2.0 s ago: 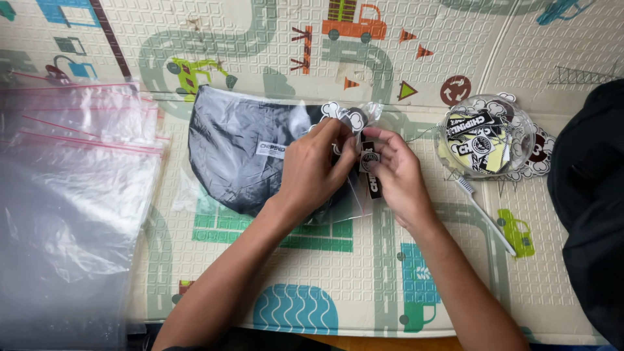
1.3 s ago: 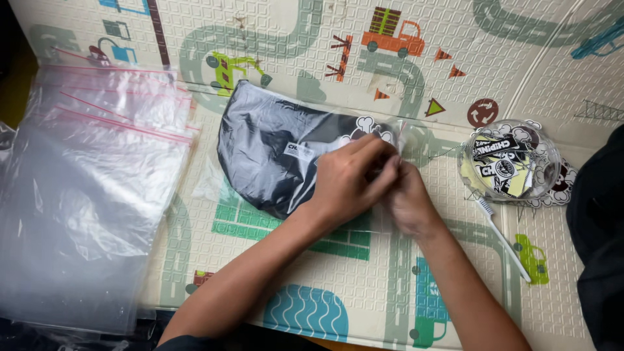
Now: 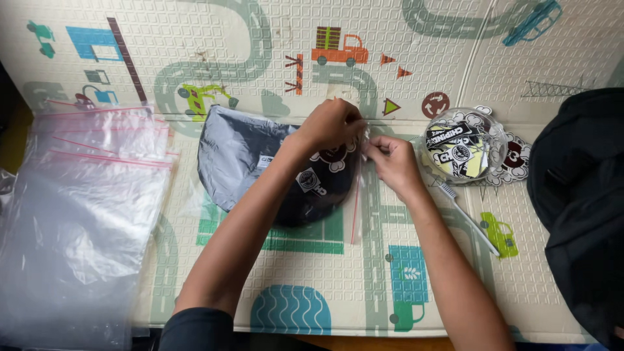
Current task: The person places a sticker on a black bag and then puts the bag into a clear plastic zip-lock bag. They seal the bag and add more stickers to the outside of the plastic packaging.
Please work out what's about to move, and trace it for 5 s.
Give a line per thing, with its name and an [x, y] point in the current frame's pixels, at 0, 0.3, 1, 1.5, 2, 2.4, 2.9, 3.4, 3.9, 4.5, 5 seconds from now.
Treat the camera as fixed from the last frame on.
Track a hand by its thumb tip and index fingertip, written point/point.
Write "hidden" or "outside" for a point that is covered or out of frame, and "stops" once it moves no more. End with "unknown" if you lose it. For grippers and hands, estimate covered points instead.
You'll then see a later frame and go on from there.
black pouch in clear zip-lock bag: [278, 168] [279, 167] [281, 170] [281, 170] [271, 167] [257, 164] [255, 165] [255, 165] [254, 164] [254, 164] [273, 168]
black and white logo strip sticker: [308, 180] [309, 181] [312, 187] [317, 184] [309, 178] [294, 167] [292, 167] [291, 168] [291, 166] [291, 165] [306, 180]
left hand: [361, 125]/[361, 124] [363, 122]/[361, 124] [366, 128]/[362, 130] [362, 115]/[360, 118] [347, 100]/[348, 103] [328, 83]/[324, 92] [328, 87]/[322, 97] [328, 89]/[321, 98] [325, 86]/[320, 94] [320, 81]/[316, 91] [356, 103]/[351, 115]
right hand: [365, 146]/[362, 150] [371, 139]/[366, 143] [371, 137]/[367, 141] [365, 147]/[365, 150] [356, 162]/[356, 166] [346, 181]/[349, 187] [346, 195]/[344, 199] [345, 193]/[345, 205] [344, 208]/[348, 212] [348, 202]/[351, 211] [354, 168]/[355, 171]

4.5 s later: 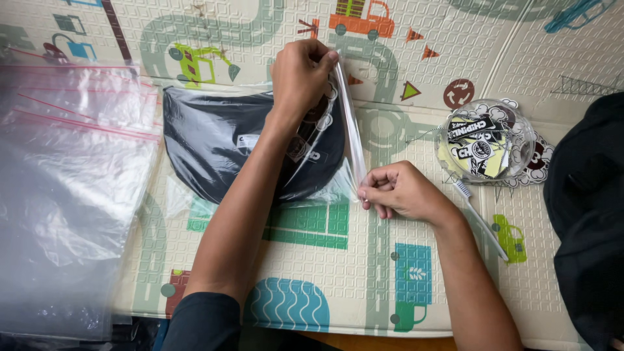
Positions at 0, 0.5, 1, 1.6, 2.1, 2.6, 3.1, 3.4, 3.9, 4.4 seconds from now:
black pouch in clear zip-lock bag: [255, 144] [277, 150] [291, 154] [293, 152] [293, 154] [294, 154] [294, 153] [294, 154] [291, 155] [287, 159]
black and white logo strip sticker: [297, 148] [313, 166] [322, 169] [326, 172] [324, 171] [319, 169] hidden hidden hidden hidden
left hand: [337, 53]/[331, 64] [377, 82]/[370, 95] [367, 144]/[341, 87] [350, 188]/[338, 113] [349, 187]/[334, 111] [341, 184]/[328, 116] [336, 183]/[326, 119] [337, 182]/[325, 119] [327, 180]/[319, 114] [296, 171]/[283, 109]
right hand: [358, 194]/[361, 203] [368, 156]/[367, 159] [387, 149]/[380, 164] [381, 102]/[378, 104] [382, 102]/[380, 112] [308, 146]/[323, 101] [304, 153]/[322, 111] [303, 152]/[321, 112] [305, 153]/[321, 111] [297, 162]/[315, 104]

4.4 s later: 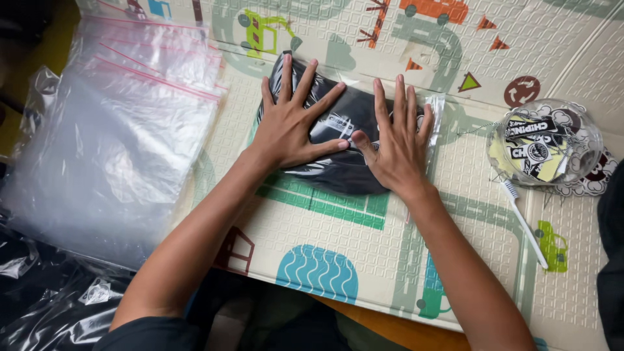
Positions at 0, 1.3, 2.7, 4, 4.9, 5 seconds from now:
black pouch in clear zip-lock bag: [341, 132] [343, 129] [355, 152] stops
left hand: [348, 145]/[344, 83] [352, 140]/[345, 85] [356, 163]/[352, 110] [361, 156]/[344, 114] [365, 173]/[349, 120] [365, 175]/[350, 119]
right hand: [352, 135]/[376, 81] [350, 132]/[361, 94] [340, 146]/[353, 107] [344, 137]/[356, 98] [351, 131]/[382, 98] [351, 130]/[382, 98]

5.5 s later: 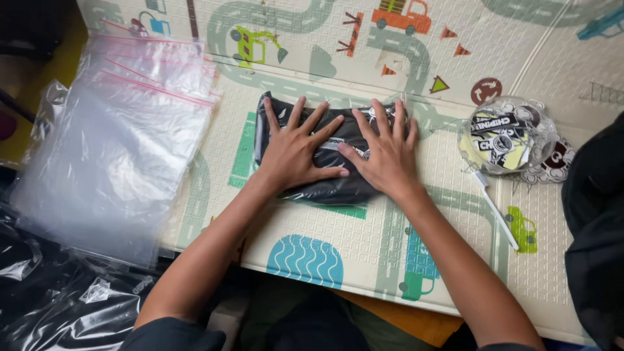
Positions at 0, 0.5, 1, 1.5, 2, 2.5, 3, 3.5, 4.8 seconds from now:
black and white logo strip sticker: hidden hidden [353, 176] [353, 177] [357, 174] [364, 164] [362, 165] [363, 165] [361, 159]
left hand: [346, 174]/[343, 119] [399, 186]/[398, 126] [381, 145]/[375, 117] [375, 143]/[367, 121] [367, 169]/[372, 112] [365, 142]/[362, 102] [298, 152]/[292, 105] [290, 182]/[273, 133] [312, 124]/[278, 93]
right hand: [339, 147]/[356, 111] [406, 116]/[422, 97] [411, 117]/[407, 119] [413, 116]/[414, 128] [425, 110]/[419, 120] [365, 132]/[374, 108] [365, 130]/[384, 103] [371, 129]/[387, 102] [378, 123]/[408, 96]

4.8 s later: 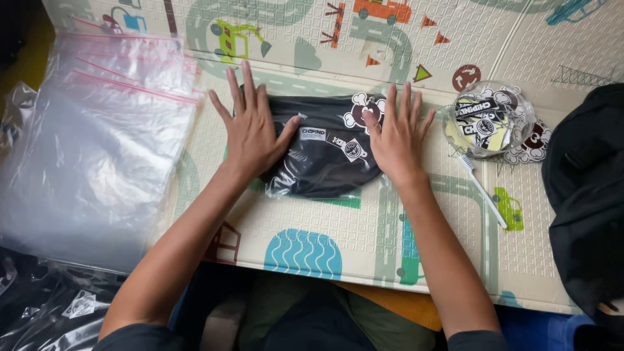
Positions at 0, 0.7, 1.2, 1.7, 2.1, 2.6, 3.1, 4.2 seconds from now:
black pouch in clear zip-lock bag: [314, 143] [316, 141] [315, 140] [313, 138] [355, 51] [332, 130] stops
left hand: [301, 115]/[264, 85] [304, 171]/[298, 128] [308, 169]/[305, 124] [362, 175]/[374, 140] [305, 65]/[310, 35] [225, 148]/[237, 192] [302, 149]/[283, 109] [326, 158]/[313, 114]
right hand: [366, 111]/[393, 84] [323, 143]/[334, 102] [341, 138]/[354, 101] [390, 106]/[396, 76] [396, 102]/[391, 86] [393, 118]/[402, 91] [351, 119]/[371, 88] [364, 132]/[380, 96]

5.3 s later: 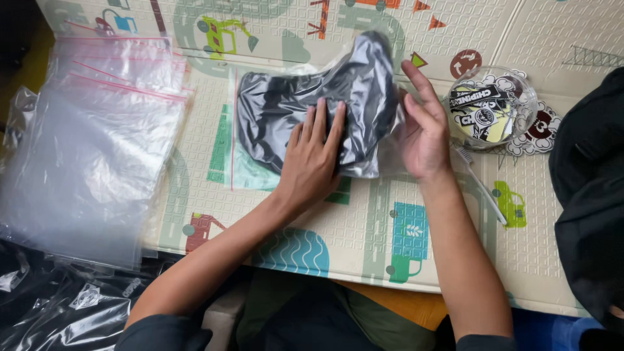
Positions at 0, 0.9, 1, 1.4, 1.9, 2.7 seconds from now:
black pouch in clear zip-lock bag: [314, 119] [324, 121] [329, 119] [325, 117] [304, 147] [93, 271]
black and white logo strip sticker: hidden [358, 128] [358, 127] [357, 125] [339, 152] [141, 231]
left hand: [333, 163]/[341, 107] [320, 115]/[315, 80] [343, 140]/[347, 102] [291, 112]/[258, 74] [229, 100]/[233, 110] outside
right hand: [404, 100]/[405, 63] [362, 103]/[404, 62] [336, 129]/[342, 88] [381, 114]/[400, 80] [373, 111]/[376, 96] [137, 174]/[129, 154]

